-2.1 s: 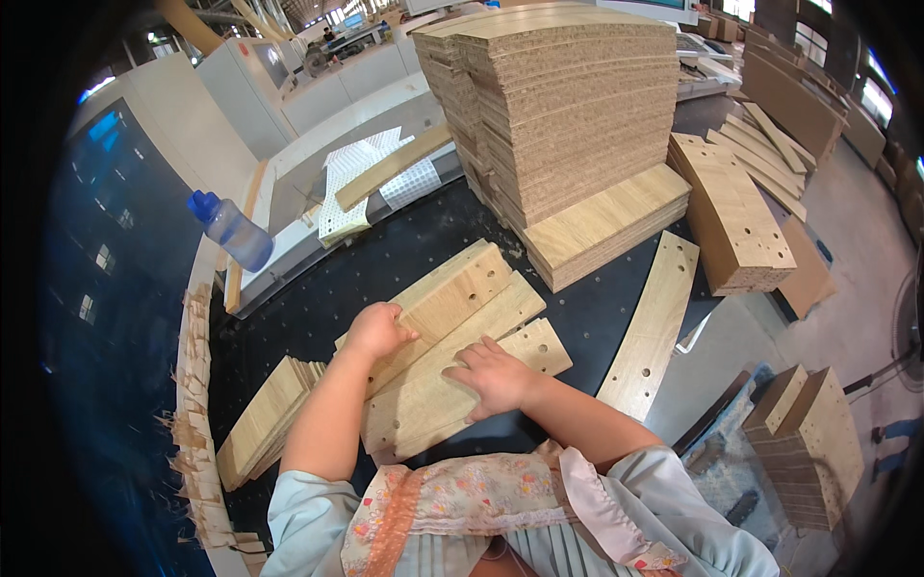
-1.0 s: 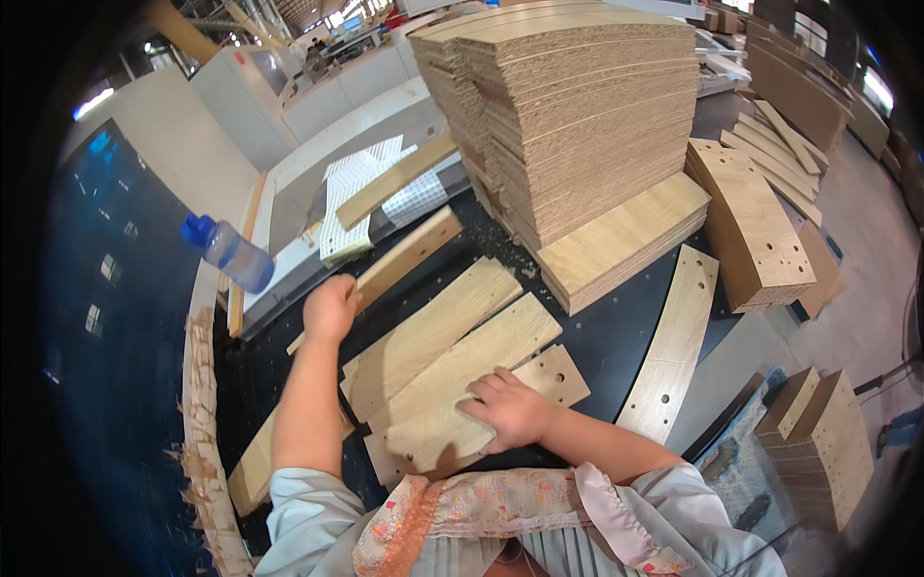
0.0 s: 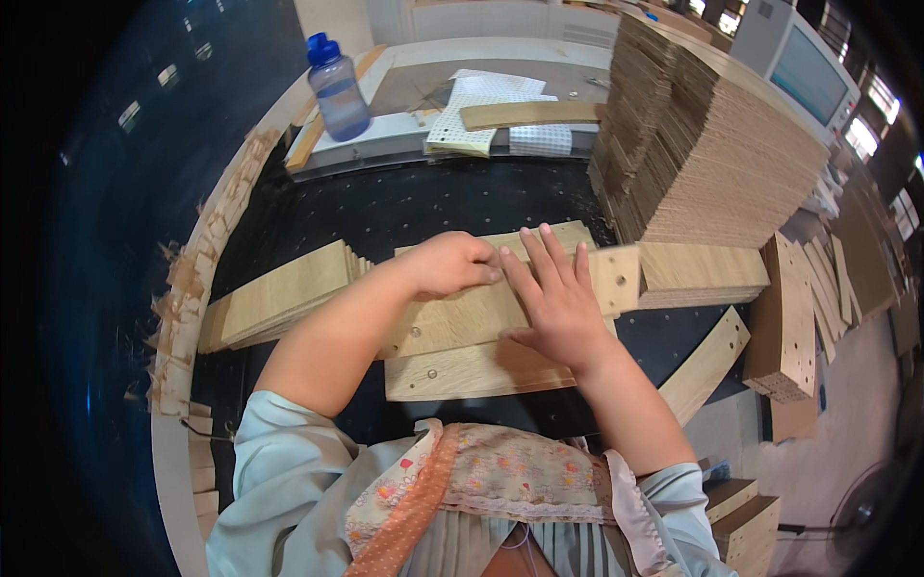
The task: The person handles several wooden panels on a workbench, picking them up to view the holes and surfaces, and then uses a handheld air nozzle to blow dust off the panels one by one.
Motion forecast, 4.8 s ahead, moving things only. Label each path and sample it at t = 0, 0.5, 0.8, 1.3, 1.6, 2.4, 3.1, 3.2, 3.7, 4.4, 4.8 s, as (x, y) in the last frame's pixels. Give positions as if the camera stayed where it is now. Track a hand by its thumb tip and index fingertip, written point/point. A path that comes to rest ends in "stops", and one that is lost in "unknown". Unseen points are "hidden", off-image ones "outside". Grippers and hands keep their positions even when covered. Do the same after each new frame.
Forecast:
light wooden panel with drilled holes: (505, 304) (497, 327) (520, 313) (534, 305) (531, 278) (519, 267) (522, 306) (520, 310) (521, 319) (466, 269) (473, 279)
brass air nozzle with coiled hose: (224, 436) (224, 436) (224, 436) (242, 429) (236, 429) (230, 413) (236, 440) stops
left hand: (497, 278)/(492, 277) (368, 312)/(369, 296) (224, 440)/(222, 434) (266, 430)/(249, 421) (263, 425)/(249, 408) (252, 418)/(249, 404) (284, 448)/(276, 447) (303, 450)/(287, 443) (438, 395)/(424, 323) (410, 366)/(370, 291) (417, 366)/(385, 291)
right hand: (514, 327)/(508, 258) (487, 329)/(503, 305) (506, 319)/(523, 303) (517, 310)/(534, 305) (526, 287)/(545, 286) (521, 272)/(541, 274) (515, 296)/(538, 294) (512, 300)/(536, 296) (440, 335)/(465, 318) (515, 394)/(505, 353) (530, 397)/(515, 337)

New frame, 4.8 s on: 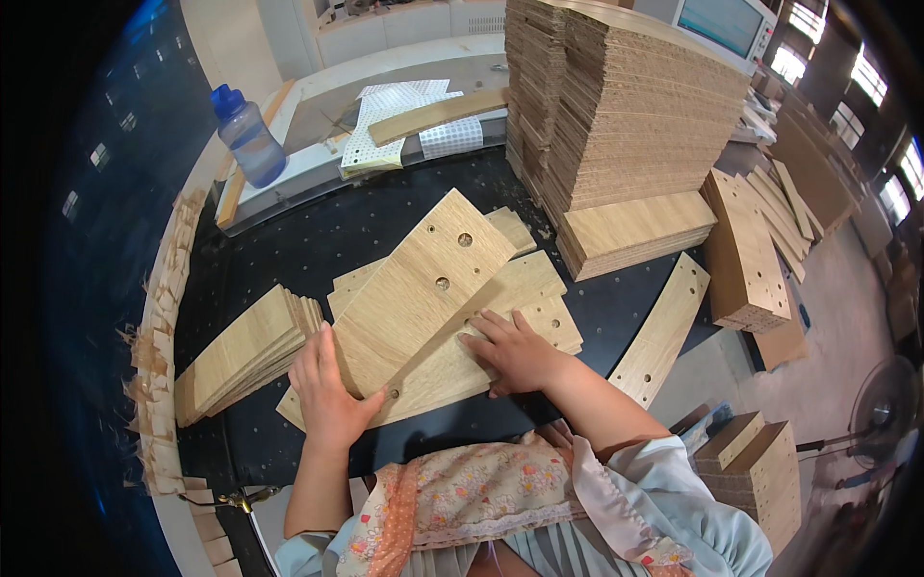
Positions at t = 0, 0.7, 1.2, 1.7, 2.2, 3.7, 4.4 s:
light wooden panel with drilled holes: (417, 291) (372, 314) (431, 315) (474, 297) stops
light wooden panel with drilled holes: (448, 368) (494, 351) (491, 360) (390, 313) (379, 299) (403, 323) (403, 327)
brass air nozzle with coiled hose: (238, 501) (238, 501) (238, 501) (238, 501) (238, 501) (250, 440) (239, 439)
left hand: (377, 390)/(324, 326) (357, 397)/(319, 325) (384, 387)/(375, 320) (349, 387)/(350, 366) (296, 446)/(298, 446) (291, 447)/(278, 446) (291, 447)/(276, 443)
right hand: (498, 393)/(465, 338) (492, 373)/(468, 361) (496, 389)/(466, 384) (434, 357)/(398, 333) (424, 331)/(418, 308) (447, 361)/(441, 337) (450, 367)/(449, 342)

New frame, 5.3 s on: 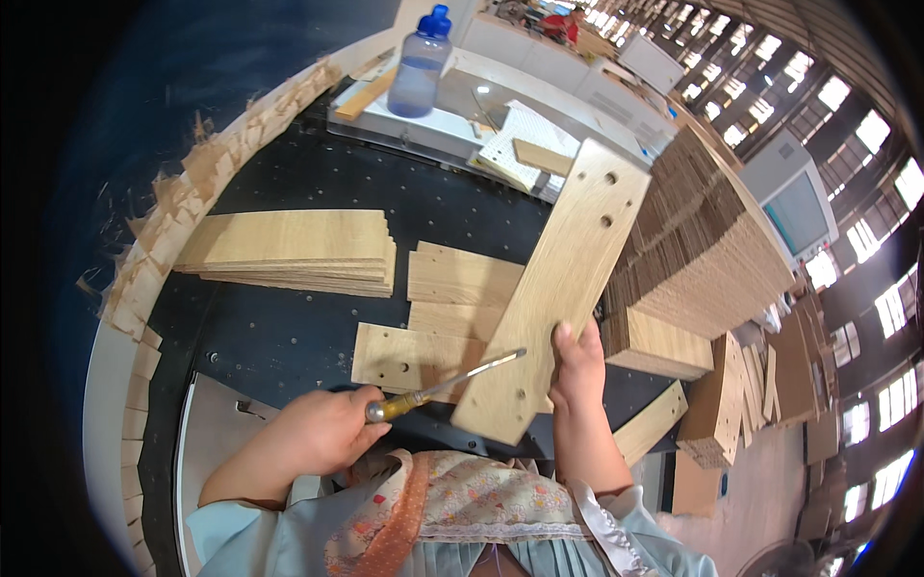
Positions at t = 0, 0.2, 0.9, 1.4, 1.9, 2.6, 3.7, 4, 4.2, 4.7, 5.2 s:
light wooden panel with drilled holes: (556, 291) (575, 281) (592, 279) (591, 285) (582, 294) (517, 329) (487, 369) (484, 385) (487, 383) (686, 335) (733, 395)
brass air nozzle with coiled hose: (397, 407) (398, 415) (396, 406) (187, 354) (172, 374) (198, 380) stops
left hand: (381, 427)/(368, 407) (384, 440)/(369, 422) (381, 429)/(364, 414) (205, 366)/(204, 343) (185, 371)/(176, 355) (315, 385)/(305, 372) (423, 376)/(463, 342) (437, 383)/(448, 342) (448, 373)/(445, 348) (649, 406)/(649, 385) (657, 451)/(664, 433)
right hand: (561, 325)/(563, 300) (592, 295)/(594, 274) (612, 286)/(615, 267) (613, 296)/(614, 280) (598, 303)/(605, 282) (525, 339)/(507, 324) (540, 379)/(548, 348) (536, 388)/(541, 370) (573, 385)/(585, 368) (583, 433)/(660, 413) (670, 471)/(717, 459)

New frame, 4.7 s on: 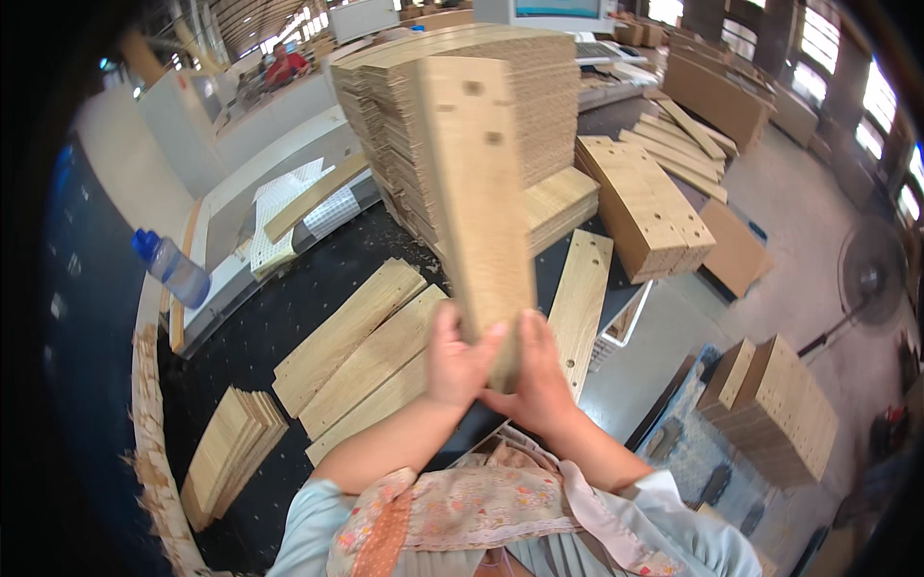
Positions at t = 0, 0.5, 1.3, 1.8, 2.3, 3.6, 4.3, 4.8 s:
light wooden panel with drilled holes: (372, 361) (372, 361) (372, 361) (372, 361) (372, 361) (372, 361) (372, 361) (397, 386)
light wooden panel with drilled holes: (484, 216) (625, 196) (635, 187) (637, 177) (634, 186) stops
small stack of light wooden panels: (346, 332) (346, 332) (346, 332) (346, 332) (346, 332) (362, 330) (357, 331) (376, 360)
left hand: (500, 325)/(480, 307) (586, 335)/(578, 310) (375, 401)/(360, 380) (363, 387)/(340, 360) (328, 430)/(301, 408) (320, 400)/(300, 390) (300, 376)/(287, 372) (317, 429)/(295, 412)
right hand: (483, 395)/(528, 314) (630, 332)/(671, 273) (647, 234)/(666, 207) (647, 228)/(667, 198) (459, 335)/(448, 295) (425, 282)/(428, 264) (418, 275)/(421, 260) (442, 313)/(449, 284)

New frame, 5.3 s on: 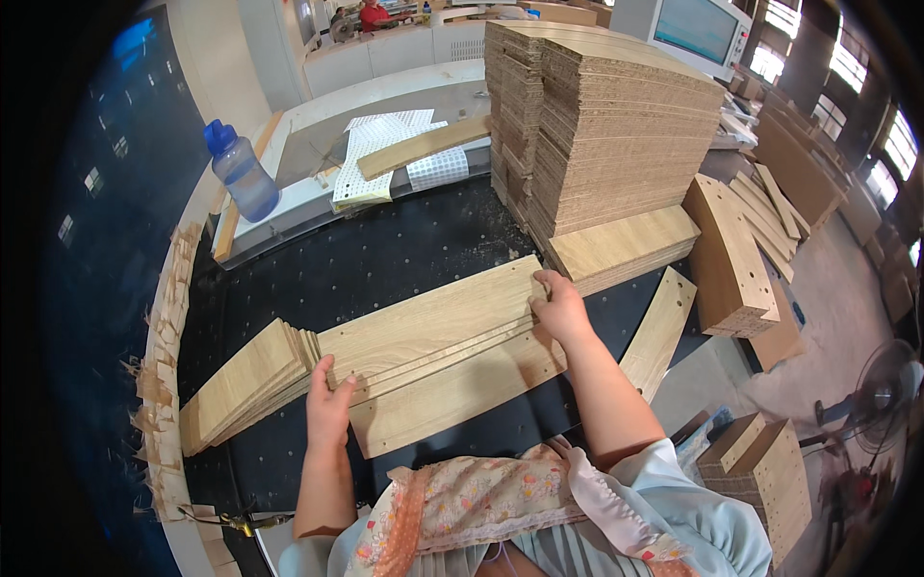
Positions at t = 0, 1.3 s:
light wooden panel with small holes: (459, 392) (443, 367)
left hand: (351, 385)/(334, 362) (354, 412)/(325, 376)
right hand: (530, 304)/(536, 279) (528, 341)/(538, 286)

